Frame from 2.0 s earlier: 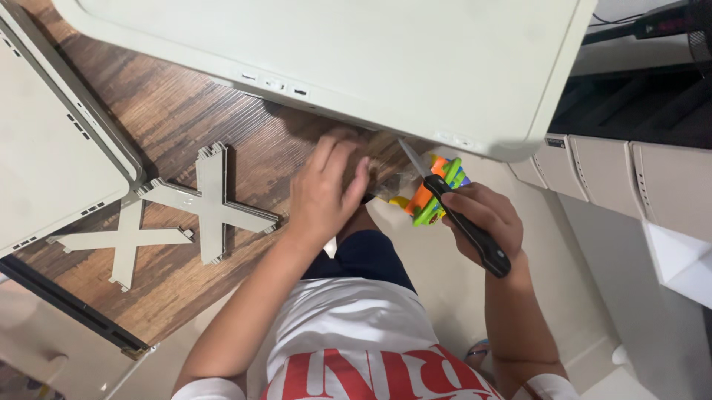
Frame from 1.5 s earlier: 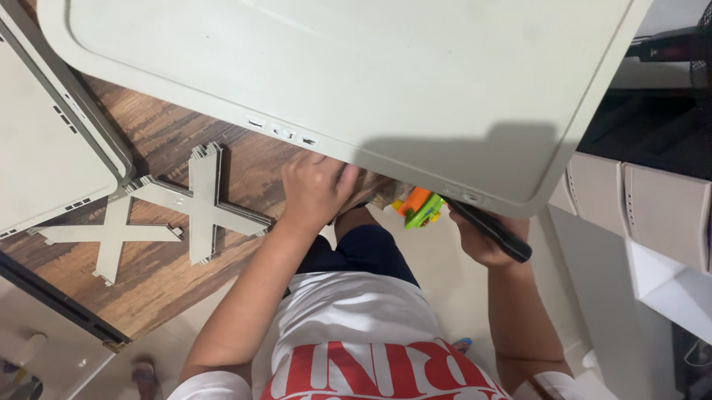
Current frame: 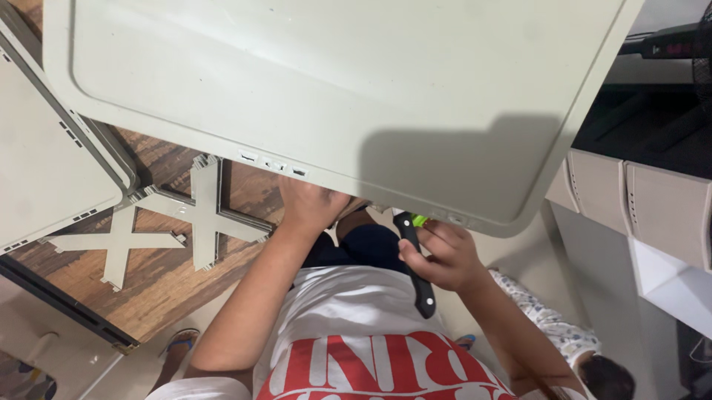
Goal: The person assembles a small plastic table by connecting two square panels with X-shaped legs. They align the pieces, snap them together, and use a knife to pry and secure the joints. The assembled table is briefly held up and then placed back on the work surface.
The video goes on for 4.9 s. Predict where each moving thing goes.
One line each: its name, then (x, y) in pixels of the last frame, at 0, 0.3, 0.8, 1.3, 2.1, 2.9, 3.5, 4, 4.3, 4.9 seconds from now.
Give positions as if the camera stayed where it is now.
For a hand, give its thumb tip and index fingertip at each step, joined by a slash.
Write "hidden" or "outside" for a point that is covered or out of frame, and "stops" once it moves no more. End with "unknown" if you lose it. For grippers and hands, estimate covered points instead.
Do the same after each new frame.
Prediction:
black-handled knife: (411, 244) (388, 230) (386, 208) (437, 219) (476, 174) (465, 159) (463, 177) (445, 179) (432, 203) (479, 198)
pale plastic tiered table with X-shaped legs: (339, 94) (346, 86) (372, 89) (367, 100) (371, 99) (388, 87) (395, 87) (394, 82) (399, 75) (402, 78)
left hand: (351, 169)/(344, 152) (353, 166)/(349, 158) (351, 159)/(360, 138) (403, 120)/(403, 102) (384, 91)/(376, 100) (376, 118)/(370, 111) (382, 121)/(378, 111) (381, 125)/(380, 113) (382, 126)/(380, 112) (386, 128)/(384, 115)
right hand: (396, 248)/(400, 248) (391, 247)/(373, 245) (396, 235)/(376, 221) (425, 234)/(429, 223) (466, 184)/(469, 167) (462, 173)/(462, 158) (454, 191)/(449, 172) (443, 189)/(436, 172) (425, 213)/(422, 199) (463, 204)/(466, 195)

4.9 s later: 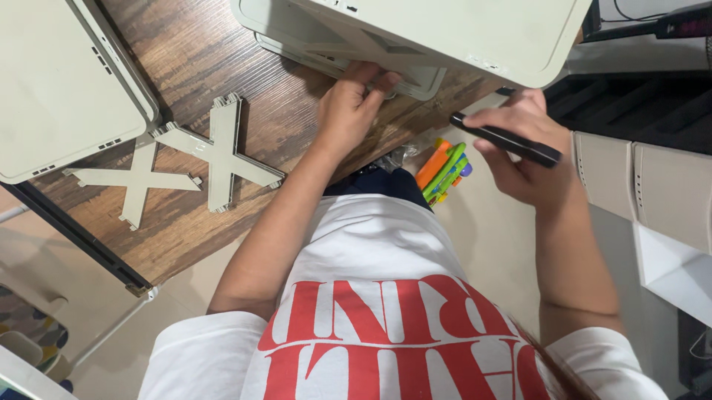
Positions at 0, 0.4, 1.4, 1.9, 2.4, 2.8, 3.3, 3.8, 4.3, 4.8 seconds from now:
black-handled knife: (484, 131) (473, 113) (472, 106) (471, 108) (473, 109) (450, 114) (471, 103) (470, 107) (475, 107) (474, 113)
right hand: (468, 140)/(471, 127) (461, 126)/(463, 112) (466, 116)/(464, 101) (462, 116)/(462, 101) (465, 118)/(465, 104) (446, 129)/(444, 110) (467, 113)/(465, 97) (463, 116)/(464, 101) (466, 114)/(466, 101) (461, 120)/(461, 108)

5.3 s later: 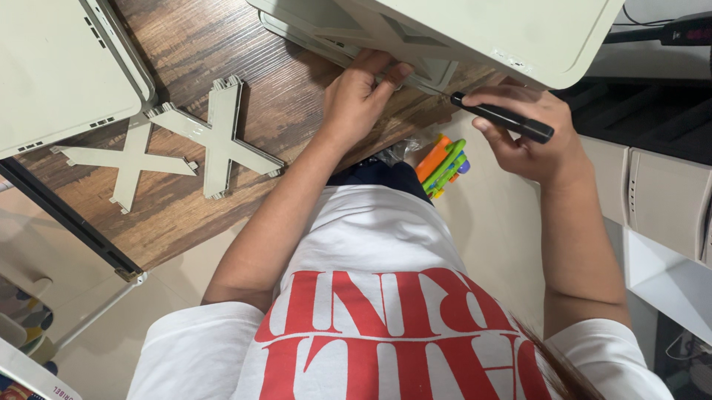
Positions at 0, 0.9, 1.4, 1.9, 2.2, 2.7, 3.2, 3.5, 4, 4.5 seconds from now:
black-handled knife: (478, 108) (502, 122) (472, 116) (454, 95) (439, 112) (565, 113) (487, 52) (496, 47) stops
pale plastic tiered table with X-shaped legs: (434, 27) (433, 19) (439, 25) (437, 23) (439, 20) (443, 18) (437, 21) (444, 22) (475, 18) outside
right hand: (466, 119)/(467, 102) (501, 117)/(492, 112) (465, 125)/(466, 110) (447, 107)/(447, 92) (429, 124)/(429, 107) (558, 108)/(551, 110) (502, 50)/(482, 59) (522, 54)/(518, 65) (438, 16)/(408, 12) outside/(415, 6)

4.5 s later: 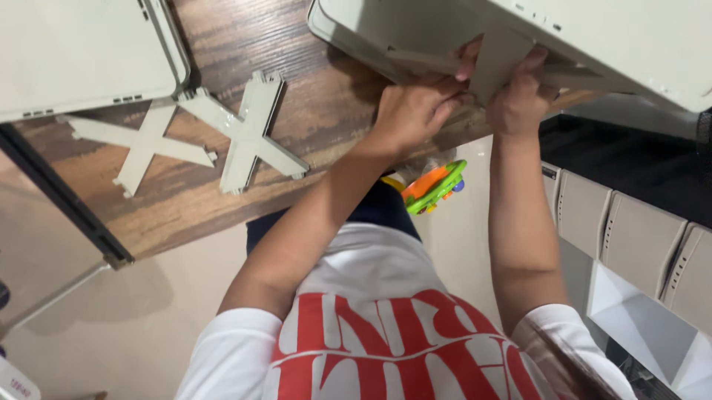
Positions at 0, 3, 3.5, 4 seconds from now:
pale plastic tiered table with X-shaped legs: (517, 33) (457, 41) (454, 50) (462, 49)
right hand: (542, 54)/(487, 48) (521, 22)/(488, 59) (514, 43)/(484, 74) (506, 37)/(480, 68)

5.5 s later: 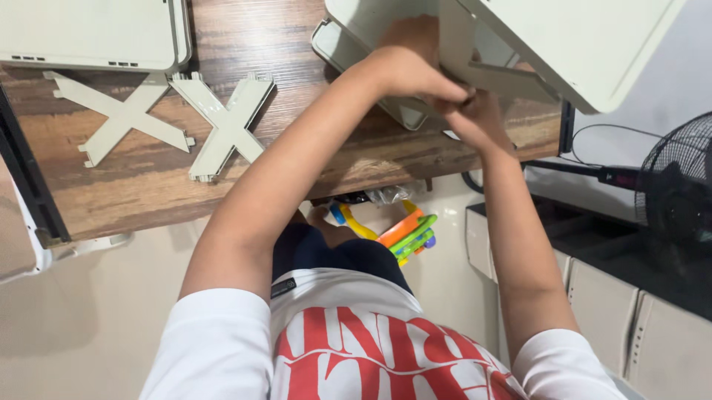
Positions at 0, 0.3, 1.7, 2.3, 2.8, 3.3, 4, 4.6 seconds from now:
pale plastic tiered table with X-shaped legs: (501, 39) (498, 46) (460, 64) (453, 71) (449, 47) (458, 36) (446, 26) (482, 46)
left hand: (461, 99)/(458, 65) (487, 87)/(475, 40) (465, 75)/(448, 59) unknown
right hand: (438, 99)/(446, 71) (448, 87)/(465, 48) (507, 78)/(495, 77) (476, 72)/(462, 95) (492, 82)/(518, 69) (464, 98)/(467, 65) (429, 153)/(437, 134) (430, 191)/(437, 171)

